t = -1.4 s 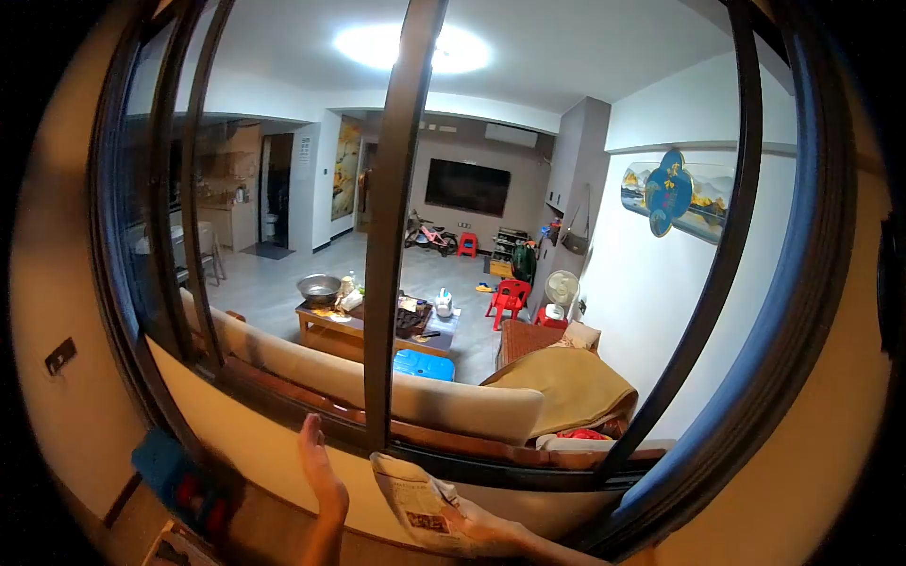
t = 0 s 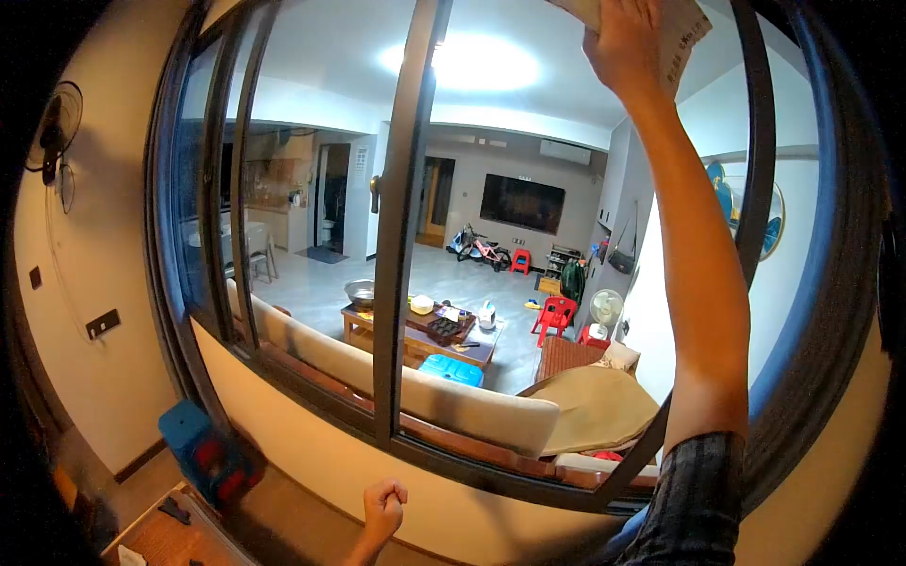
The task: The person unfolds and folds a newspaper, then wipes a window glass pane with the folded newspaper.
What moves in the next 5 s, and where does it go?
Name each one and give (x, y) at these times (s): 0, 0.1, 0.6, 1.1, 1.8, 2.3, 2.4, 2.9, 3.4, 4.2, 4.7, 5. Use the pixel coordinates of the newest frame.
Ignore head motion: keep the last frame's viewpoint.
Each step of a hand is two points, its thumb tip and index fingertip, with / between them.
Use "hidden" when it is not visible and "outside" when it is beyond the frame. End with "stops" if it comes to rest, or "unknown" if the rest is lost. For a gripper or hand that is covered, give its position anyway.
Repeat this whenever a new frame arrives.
folded newspaper: (644, 25) (630, 27) (602, 52) (536, 203) (685, 169) (607, 40) (607, 43) (521, 123) (478, 351) (588, 128) (572, 21) (580, 34)
left hand: (391, 496)/(400, 501) (390, 488)/(399, 492) (421, 472)/(427, 474) (425, 486)/(431, 490) (418, 495)/(426, 500) (409, 473)/(416, 475) (410, 470)/(417, 472) (425, 479)/(431, 481) (407, 514)/(414, 516) (404, 511)/(412, 511) (400, 485)/(407, 484) (403, 477)/(410, 477)
right hand: (600, 15)/outside (575, 12)/outside (535, 47)/(525, 18) (527, 243)/(502, 196) (700, 204)/(712, 193) (543, 27)/(533, 1) (537, 28)/(529, 3) (511, 154)/(484, 118) (460, 367)/(448, 336) (591, 181)/(617, 131) (541, 20)/outside (534, 27)/(534, 4)

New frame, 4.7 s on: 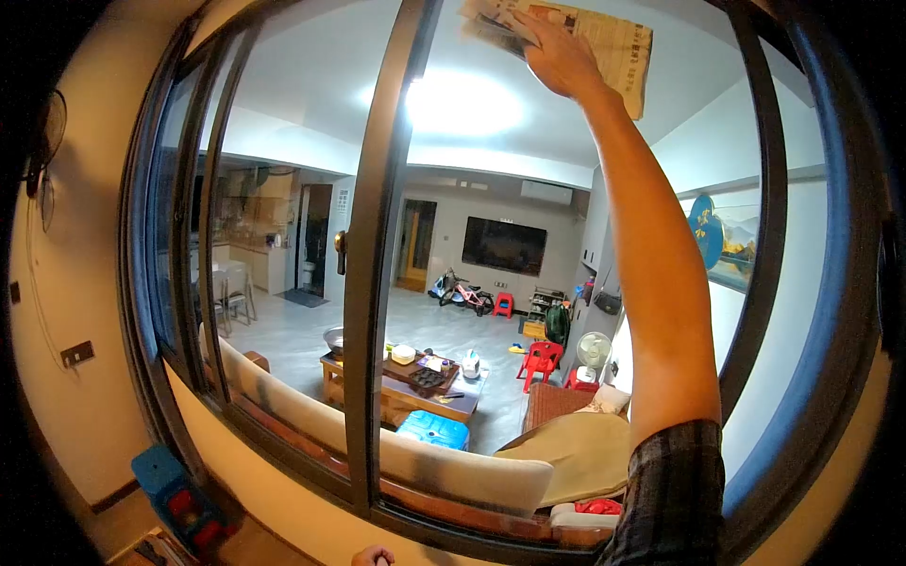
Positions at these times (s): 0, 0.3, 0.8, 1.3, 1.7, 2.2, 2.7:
folded newspaper: (569, 45) (580, 60) (567, 93) (447, 384) (462, 537) outside (795, 424)
left hand: (382, 561)/(390, 560) (385, 551)/(392, 551) (399, 546)/(407, 547) outside outside outside outside
right hand: (534, 44)/(523, 6) (527, 50)/(527, 24) (508, 90)/(496, 60) (444, 411)/(413, 382) outside/(425, 549) outside (773, 465)/(788, 451)

